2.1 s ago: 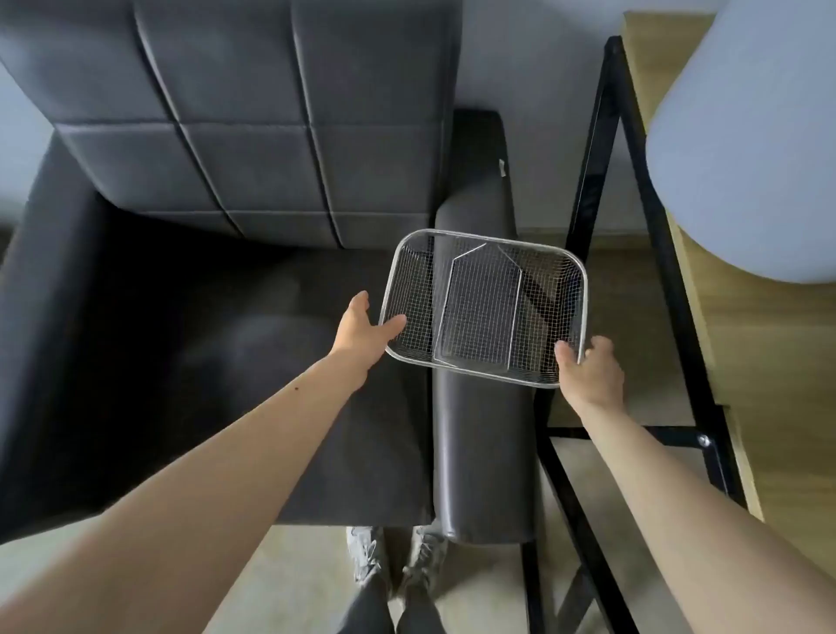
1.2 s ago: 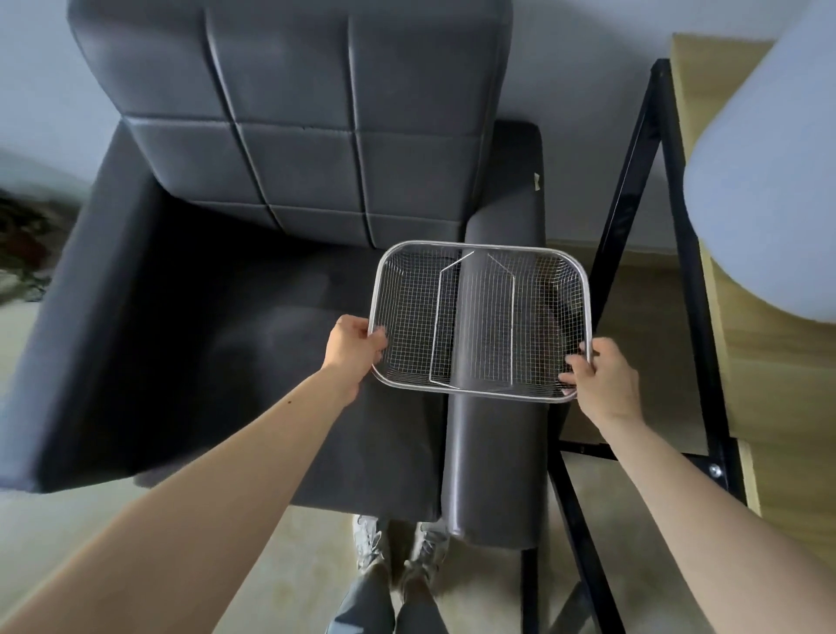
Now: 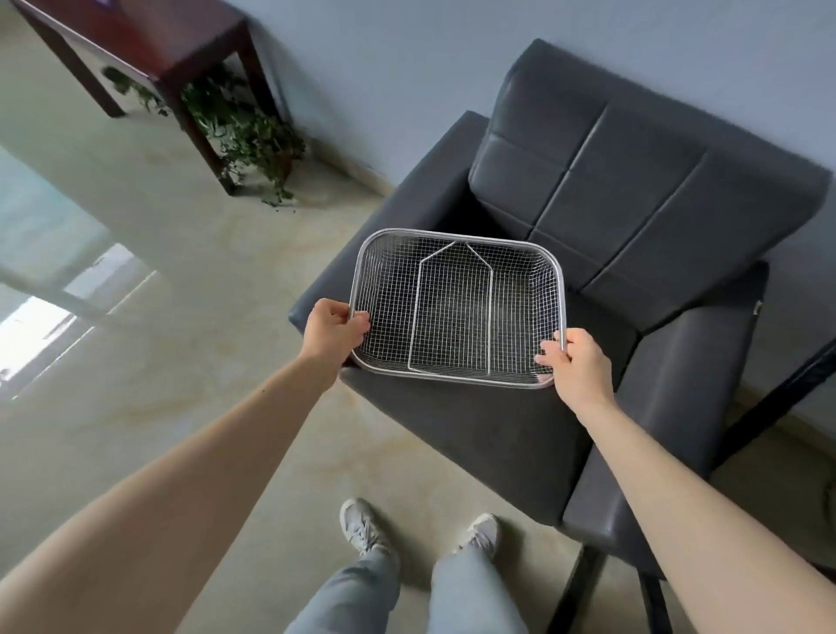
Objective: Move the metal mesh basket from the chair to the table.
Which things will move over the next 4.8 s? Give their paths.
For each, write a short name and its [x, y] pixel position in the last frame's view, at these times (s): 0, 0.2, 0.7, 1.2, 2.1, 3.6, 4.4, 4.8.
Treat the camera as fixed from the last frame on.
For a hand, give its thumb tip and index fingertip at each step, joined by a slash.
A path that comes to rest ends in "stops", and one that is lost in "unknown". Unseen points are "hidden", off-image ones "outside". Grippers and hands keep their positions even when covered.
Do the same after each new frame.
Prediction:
metal mesh basket: [457, 309] [400, 285] [294, 213] [211, 155] [145, 38] outside [145, 12] [143, 9]
left hand: [367, 317]/[352, 321] [309, 295]/[294, 294] [209, 233]/[195, 232] [123, 171]/[108, 167] [68, 46]/[59, 46] outside [99, 9]/[91, 5] outside/[93, 8]
right hand: [554, 341]/[553, 341] [495, 310]/[493, 309] [383, 220]/[386, 222] [296, 166]/[302, 173] [216, 47]/[219, 51] [160, 0]/outside [183, 26]/[185, 26] [173, 18]/[191, 20]

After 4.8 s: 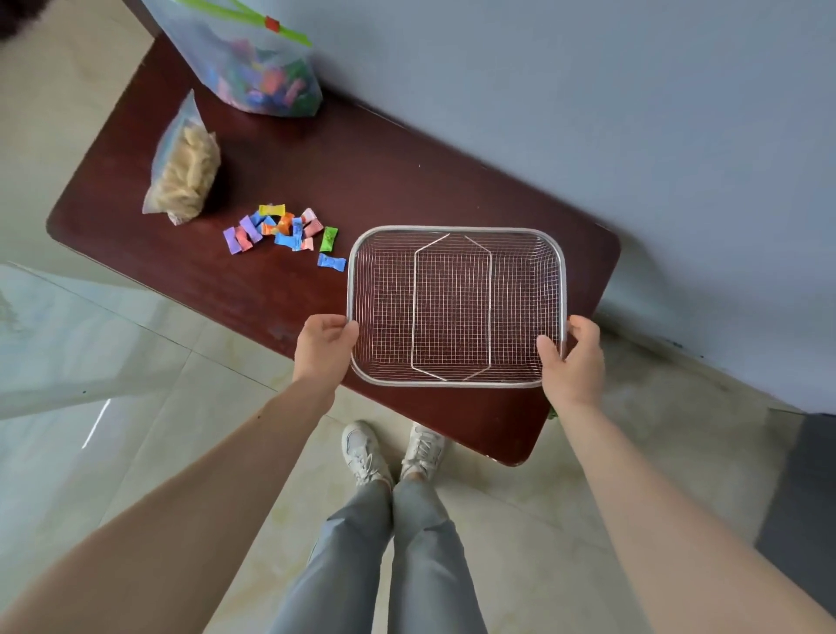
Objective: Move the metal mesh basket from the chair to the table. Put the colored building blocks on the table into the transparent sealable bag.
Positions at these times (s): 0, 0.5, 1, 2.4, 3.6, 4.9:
clear bag with green zipper: [251, 63] [251, 63] [251, 63] [257, 76] [293, 112] [314, 115]
left hand: [353, 319]/[343, 318] [272, 300]/[272, 300] [145, 211]/[151, 213] outside [226, 25]/[242, 30] [234, 31]/[251, 34]
right hand: [543, 336]/[568, 321] [440, 284]/[476, 254] [290, 243]/[329, 213] [294, 36]/[290, 41] [283, 65]/[350, 71] [262, 209]/[281, 209]

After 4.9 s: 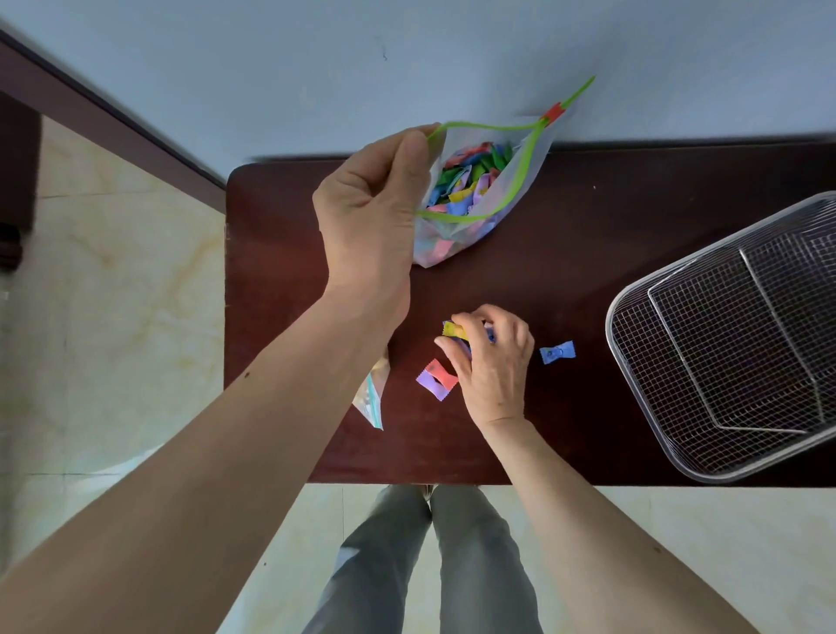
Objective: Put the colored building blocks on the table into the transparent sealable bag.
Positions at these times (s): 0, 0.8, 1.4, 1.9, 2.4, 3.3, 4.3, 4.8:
clear bag with green zipper: [470, 196] [483, 199] [476, 175] [474, 174] [475, 182] [480, 207] [476, 216] [478, 217]
large handful of colored blocks: [473, 335] [560, 269] [544, 125] [491, 189] hidden hidden hidden hidden
small handful of blue, red and purple blocks: [436, 379] [436, 379] [436, 379] [436, 379] [436, 379] [436, 379] [458, 356] [474, 348]
left hand: [412, 155]/[423, 145] [429, 172]/[437, 168] [439, 172]/[457, 164] [431, 154]/[450, 142] [431, 168]/[446, 160] [422, 179]/[434, 171] [418, 185]/[427, 178] [415, 186]/[423, 178]
right hand: [442, 331]/[458, 319] [578, 214]/[557, 227] [550, 71]/[531, 78] [543, 112]/[511, 119] [561, 123]/[517, 107] [491, 348]/[551, 321] [435, 343]/[462, 349] [452, 325]/[472, 350]

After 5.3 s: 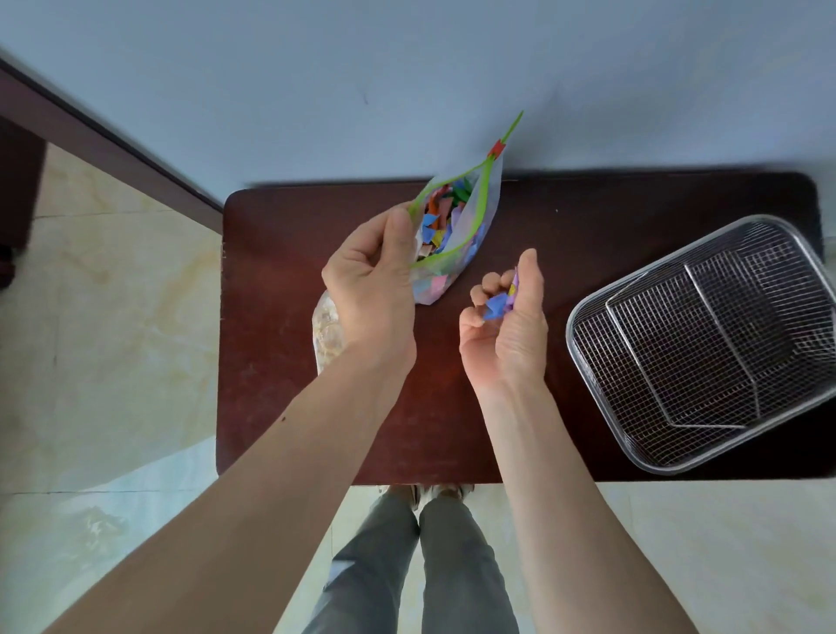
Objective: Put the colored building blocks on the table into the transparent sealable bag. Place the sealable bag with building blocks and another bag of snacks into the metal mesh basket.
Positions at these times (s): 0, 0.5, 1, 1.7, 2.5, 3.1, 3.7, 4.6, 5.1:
clear bag with green zipper: [451, 231] [454, 218] [453, 216] [440, 214] [465, 223] [491, 228] [490, 231] [482, 236] [488, 232]
small handful of blue, red and purple blocks: [500, 302] [519, 160] [439, 150] hidden hidden hidden hidden hidden hidden
left hand: [403, 221]/[411, 214] [419, 217]/[428, 213] [418, 212]/[429, 207] [392, 194]/[407, 183] [427, 164]/[434, 164] [534, 173]/[534, 168] [455, 202]/[461, 196] [407, 237]/[397, 215] [414, 221]/[417, 218]
right hand: [518, 249]/[510, 284] [533, 160]/[505, 160] [535, 144]/[477, 137] [526, 141]/[541, 128] [558, 144]/[568, 165] [558, 164]/[567, 183] [581, 154]/[587, 174] [577, 177]/[589, 163] [564, 202]/[576, 201]

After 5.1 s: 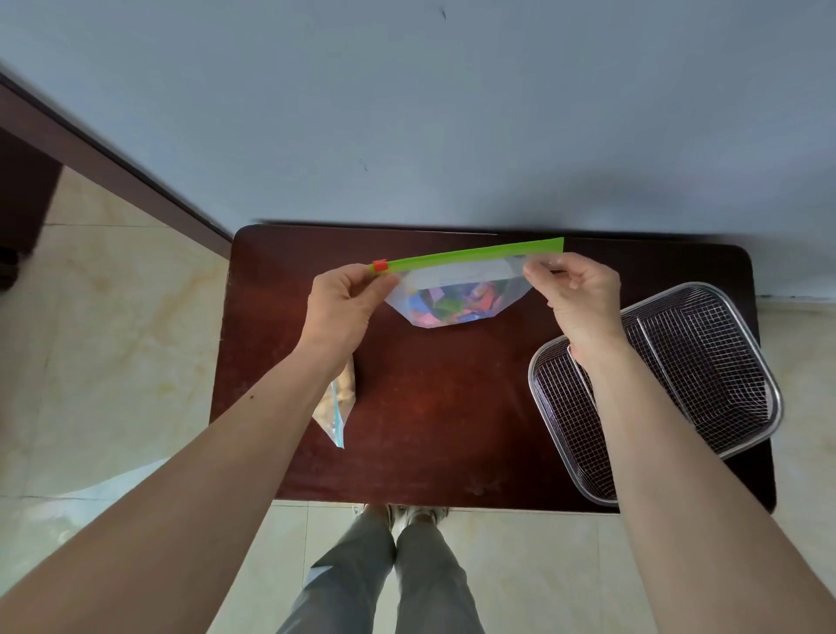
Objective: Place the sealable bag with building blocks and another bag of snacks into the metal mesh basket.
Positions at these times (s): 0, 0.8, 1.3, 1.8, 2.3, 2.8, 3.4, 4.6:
clear bag with green zipper: [460, 286] [623, 316] [652, 356] [630, 335] [631, 349] [636, 371] stops
snack bag with blue seal: [336, 401] [336, 401] [336, 401] [336, 401] [336, 401] [336, 401] [336, 401] [414, 430]
left hand: [396, 274]/[399, 272] [558, 273]/[565, 289] [611, 348]/[598, 365] [568, 303]/[573, 316] [586, 328]/[583, 325] [569, 344]/[553, 334] [360, 392]/[335, 393] [377, 413]/[379, 425]
right hand: [524, 266]/[532, 267] [755, 251]/[748, 267] [756, 304]/[744, 317] [726, 276]/[720, 285] [745, 287]/[733, 283] [773, 285]/[765, 267] [386, 305]/[391, 285] [458, 386]/[460, 377]

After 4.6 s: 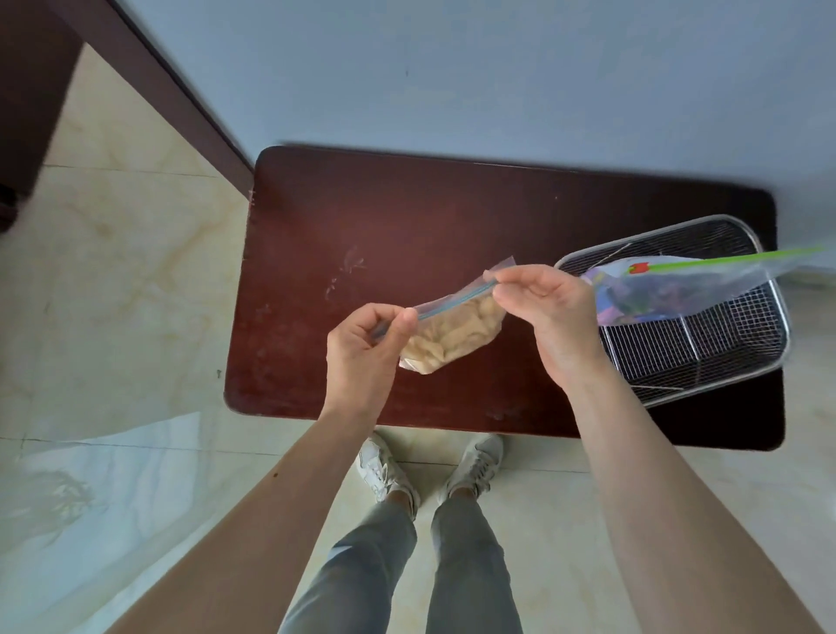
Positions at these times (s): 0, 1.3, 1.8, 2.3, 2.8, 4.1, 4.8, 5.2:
metal mesh basket: [673, 316] [673, 316] [673, 316] [673, 316] [666, 316] [586, 282] [525, 235] [520, 222]
snack bag with blue seal: [451, 327] [696, 364] stops
left hand: [414, 309]/[416, 322] [625, 340]/[612, 333] [642, 323]/[664, 305] [602, 361]/[568, 336] [605, 373]/[551, 354] [527, 346]/[504, 334] [459, 288]/[449, 276] [456, 274]/[443, 264]
right hand: [494, 289]/[498, 278] [749, 308]/[747, 295] [732, 279]/[737, 272] [758, 314]/[769, 289] [743, 333]/[773, 309] [652, 338]/[665, 330] [581, 296]/[595, 293] [577, 280]/[591, 280]

